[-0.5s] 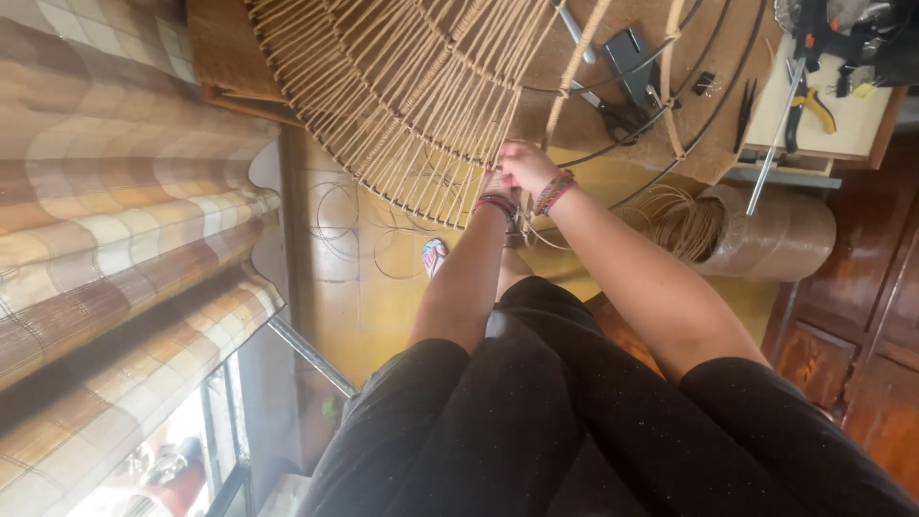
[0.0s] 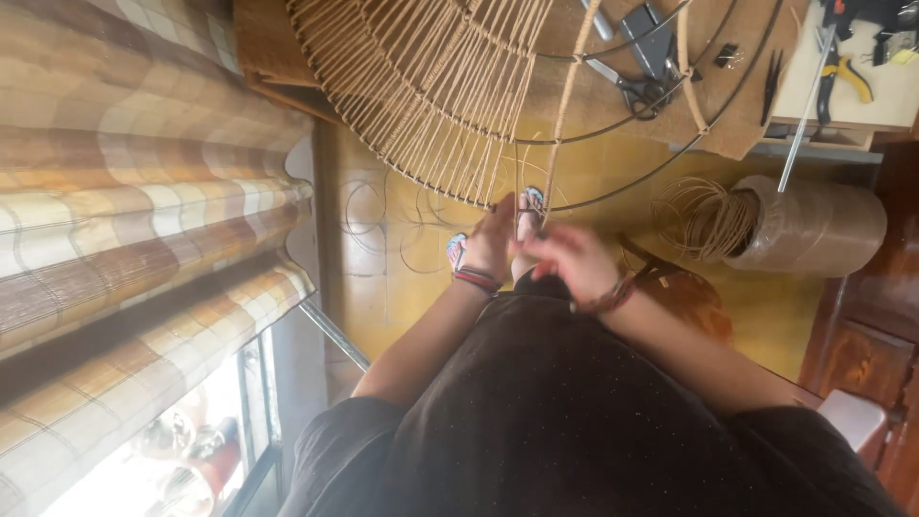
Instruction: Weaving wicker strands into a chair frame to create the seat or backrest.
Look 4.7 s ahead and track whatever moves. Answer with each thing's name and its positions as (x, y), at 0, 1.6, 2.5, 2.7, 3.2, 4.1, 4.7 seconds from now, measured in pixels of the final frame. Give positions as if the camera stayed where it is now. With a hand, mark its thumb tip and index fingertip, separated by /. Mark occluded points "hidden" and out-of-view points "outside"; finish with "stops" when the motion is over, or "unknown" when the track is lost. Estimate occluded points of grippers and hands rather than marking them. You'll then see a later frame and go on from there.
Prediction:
long loose tan wicker strand: (517, 201) (492, 235) (511, 240) (501, 249) (515, 230) (516, 227) (525, 222)
left hand: (496, 213)/(513, 195) (504, 259)/(488, 253) (523, 262)/(507, 265) (515, 257)/(507, 251) (521, 236)/(508, 265) stops
right hand: (526, 231)/(526, 231) (564, 217)/(552, 215) (536, 262)/(528, 266) (589, 214)/(573, 218) (533, 236)/(527, 220) (524, 216)/(520, 205) (534, 201)/(533, 185)

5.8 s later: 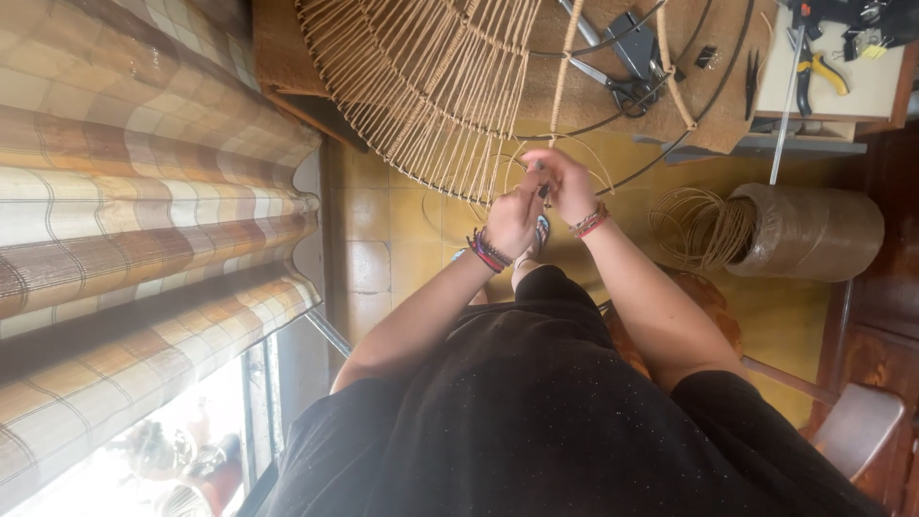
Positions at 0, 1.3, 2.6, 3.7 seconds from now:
long loose tan wicker strand: (534, 172) (522, 167) (566, 126) (518, 146)
left hand: (539, 190)/(548, 181) (485, 152)/(509, 152) (553, 124)/(557, 101) (522, 169)/(518, 168)
right hand: (542, 167)/(530, 146) (528, 244)/(528, 241) (535, 63)/(531, 71) (532, 24)/(543, 28)

